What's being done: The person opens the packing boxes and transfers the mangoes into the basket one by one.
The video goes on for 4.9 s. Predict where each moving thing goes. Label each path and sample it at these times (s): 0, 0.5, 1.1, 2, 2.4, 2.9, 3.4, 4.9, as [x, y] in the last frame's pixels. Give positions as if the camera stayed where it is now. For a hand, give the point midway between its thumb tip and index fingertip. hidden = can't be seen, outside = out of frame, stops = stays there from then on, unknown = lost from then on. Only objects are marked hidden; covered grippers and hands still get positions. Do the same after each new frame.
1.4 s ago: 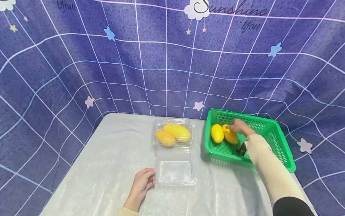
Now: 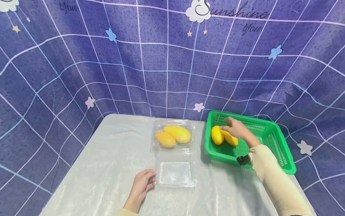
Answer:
empty clear plastic clamshell box: [175, 164] [175, 164] [175, 164] [175, 164] [175, 164] [175, 164] [176, 164] [150, 159]
left hand: [152, 171] [152, 171] [152, 171] [152, 171] [152, 171] [153, 170] [153, 170] [126, 170]
right hand: [219, 123] [216, 126] [211, 135] [201, 150] [196, 160] [195, 165] [192, 170] [166, 173]

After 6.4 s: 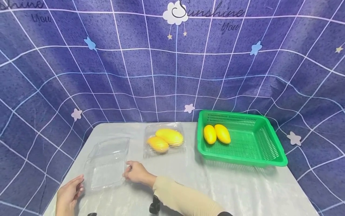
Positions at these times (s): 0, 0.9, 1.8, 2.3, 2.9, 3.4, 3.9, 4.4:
left hand: [79, 177] [74, 179] [74, 172] [91, 161] [107, 152] [120, 147] [131, 144] [137, 145]
right hand: [121, 169] [120, 171] [125, 168] [132, 163] [140, 153] [149, 145] [163, 136] [171, 133]

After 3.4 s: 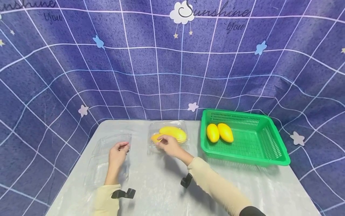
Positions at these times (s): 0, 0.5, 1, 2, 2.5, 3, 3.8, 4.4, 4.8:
clear plastic box with two mangoes: [168, 137] [168, 137] [168, 137] [168, 137] [168, 137] [167, 138] [165, 144] [166, 151] [167, 154]
left hand: [125, 143] [135, 141] [141, 141] [144, 143] [144, 144] [143, 146] [139, 152] [140, 160] [140, 163]
right hand: [154, 142] [167, 133] [175, 131] [179, 133] [179, 133] [178, 135] [178, 141] [180, 150] [181, 154]

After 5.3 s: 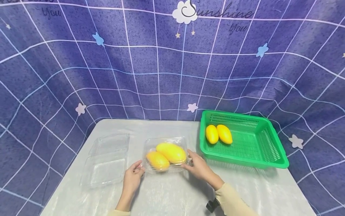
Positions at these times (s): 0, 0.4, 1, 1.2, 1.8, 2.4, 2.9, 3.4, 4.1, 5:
left hand: [139, 164] [139, 165] [141, 170] [143, 172] [149, 171] [160, 170] [165, 169] [172, 168] [177, 168] [182, 168]
right hand: [181, 157] [182, 158] [185, 166] [186, 167] [185, 167] [184, 167] stops

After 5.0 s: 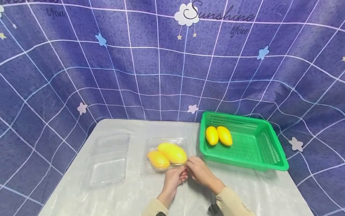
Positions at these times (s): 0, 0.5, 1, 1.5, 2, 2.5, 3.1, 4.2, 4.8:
left hand: [182, 168] [182, 169] [181, 170] [177, 169] [172, 167] [167, 166] [155, 166] [149, 166] [149, 166]

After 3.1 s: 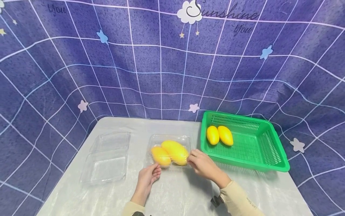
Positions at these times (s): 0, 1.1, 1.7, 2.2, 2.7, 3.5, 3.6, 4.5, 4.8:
right hand: [184, 163] [184, 165] [181, 161] [176, 160] [170, 160] [164, 159] [162, 159] [153, 158] [152, 159]

